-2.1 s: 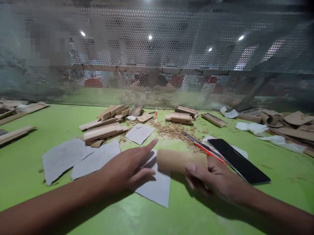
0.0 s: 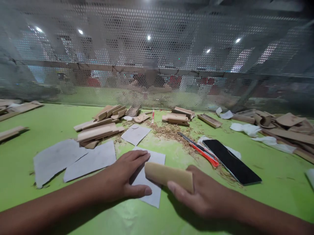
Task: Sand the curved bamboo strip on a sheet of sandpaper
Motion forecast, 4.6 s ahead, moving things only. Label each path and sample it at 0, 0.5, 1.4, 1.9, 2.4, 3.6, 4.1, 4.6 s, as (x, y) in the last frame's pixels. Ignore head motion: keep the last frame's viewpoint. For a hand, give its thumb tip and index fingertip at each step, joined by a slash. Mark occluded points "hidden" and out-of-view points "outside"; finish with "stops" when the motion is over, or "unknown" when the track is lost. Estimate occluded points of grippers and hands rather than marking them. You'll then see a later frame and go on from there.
curved bamboo strip: (169, 177) (170, 183) (171, 172) (162, 172) (160, 176) (167, 171) (162, 182) (173, 183)
left hand: (150, 192)/(151, 156) (150, 192)/(151, 156) (150, 191)/(149, 155) (151, 190)/(148, 147) (152, 190)/(144, 140) (144, 168)/(152, 166) (147, 165)/(130, 181) (139, 149)/(141, 158)
right hand: (167, 176)/(178, 179) (171, 187)/(178, 197) (172, 169)/(178, 175) (162, 169)/(167, 178) (161, 178)/(174, 187) (169, 161)/(165, 197) (167, 170)/(187, 227) (174, 159)/(182, 227)

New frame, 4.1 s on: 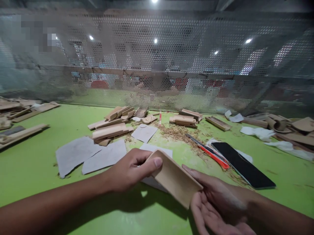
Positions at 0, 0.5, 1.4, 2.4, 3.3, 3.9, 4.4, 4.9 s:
curved bamboo strip: (174, 178) (185, 180) (183, 167) (175, 182) (187, 157) (193, 169) (182, 162) (182, 158)
square pale sandpaper sheet: (155, 168) (155, 168) hidden (160, 174) (161, 172) stops
left hand: (163, 160)/(146, 174) (153, 146)/(154, 155) unknown
right hand: (177, 169)/(200, 222) (185, 158)/(196, 218) (182, 167)/(173, 170) (176, 182)/(169, 163) (192, 156)/(182, 168) (201, 155)/(180, 185) (179, 172)/(171, 155) (180, 174)/(171, 158)

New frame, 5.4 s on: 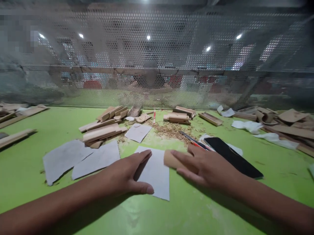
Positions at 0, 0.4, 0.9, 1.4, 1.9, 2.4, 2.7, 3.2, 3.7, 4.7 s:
curved bamboo strip: (180, 161) (179, 168) (172, 191) (172, 201) (172, 204) (172, 204) (171, 192) (170, 196) stops
square pale sandpaper sheet: (152, 172) (152, 172) (148, 170) (148, 170) (148, 170) (148, 170) (153, 157) (150, 136) (151, 139) (149, 140)
left hand: (154, 193)/(151, 153) (154, 193)/(152, 153) (134, 143)/(136, 145) (134, 150)/(129, 159) (134, 152)/(128, 161) (134, 152)/(127, 163) (144, 172)/(147, 155) (138, 150)/(132, 157) (139, 151)/(136, 158) (136, 152)/(131, 160)
right hand: (178, 175)/(169, 158) (177, 176)/(167, 158) (173, 211)/(162, 172) (176, 230)/(160, 184) outside/(160, 183) (174, 234)/(160, 182) (170, 217)/(163, 177) (170, 223)/(160, 175) stops

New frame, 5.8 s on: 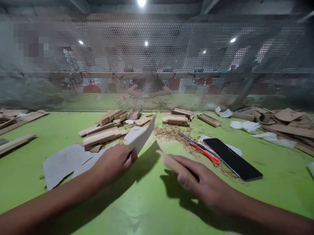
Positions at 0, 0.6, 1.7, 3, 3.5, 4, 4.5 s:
curved bamboo strip: (178, 168) (184, 162) (173, 173) (177, 167) (179, 157) (179, 172) (180, 176)
square pale sandpaper sheet: (143, 138) (151, 164) (152, 171) (150, 171) stops
left hand: (136, 153)/(127, 166) (153, 172)/(131, 200) (155, 188)/(154, 156) (155, 188)/(151, 154) (154, 186)/(149, 153) (153, 185)/(151, 153) unknown
right hand: (174, 176)/(163, 162) (186, 148)/(168, 167) (171, 174)/(164, 156) (177, 178)/(168, 159) (179, 164)/(171, 149) (179, 175)/(166, 181) (181, 181)/(167, 189)

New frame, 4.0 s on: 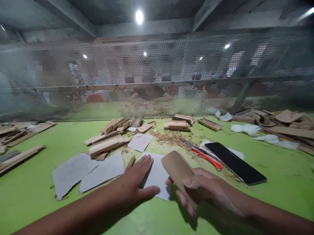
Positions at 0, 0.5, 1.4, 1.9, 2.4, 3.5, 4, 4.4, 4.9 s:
curved bamboo strip: (183, 176) (184, 180) (189, 176) (173, 171) (174, 160) (174, 159) (179, 164) (170, 161) (170, 162)
right hand: (182, 179)/(171, 185) (185, 184)/(172, 193) (190, 163)/(172, 175) (171, 177)/(163, 158) (169, 170)/(164, 157) (171, 166)/(166, 155) (173, 154)/(161, 173) (167, 165)/(172, 164) (167, 167)/(173, 167)

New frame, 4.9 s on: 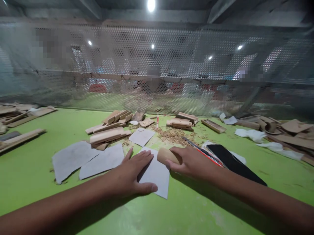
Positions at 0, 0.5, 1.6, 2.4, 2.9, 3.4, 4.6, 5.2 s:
curved bamboo strip: (171, 159) (169, 158) (178, 179) (178, 156) (183, 168) (189, 179) (174, 169) (175, 156)
right hand: (168, 164)/(173, 164) (168, 165)/(171, 167) (174, 179)/(174, 178) (174, 159)/(178, 162) (190, 167)/(172, 178) (192, 167)/(168, 191) (170, 174)/(164, 157) (171, 163)/(169, 144)

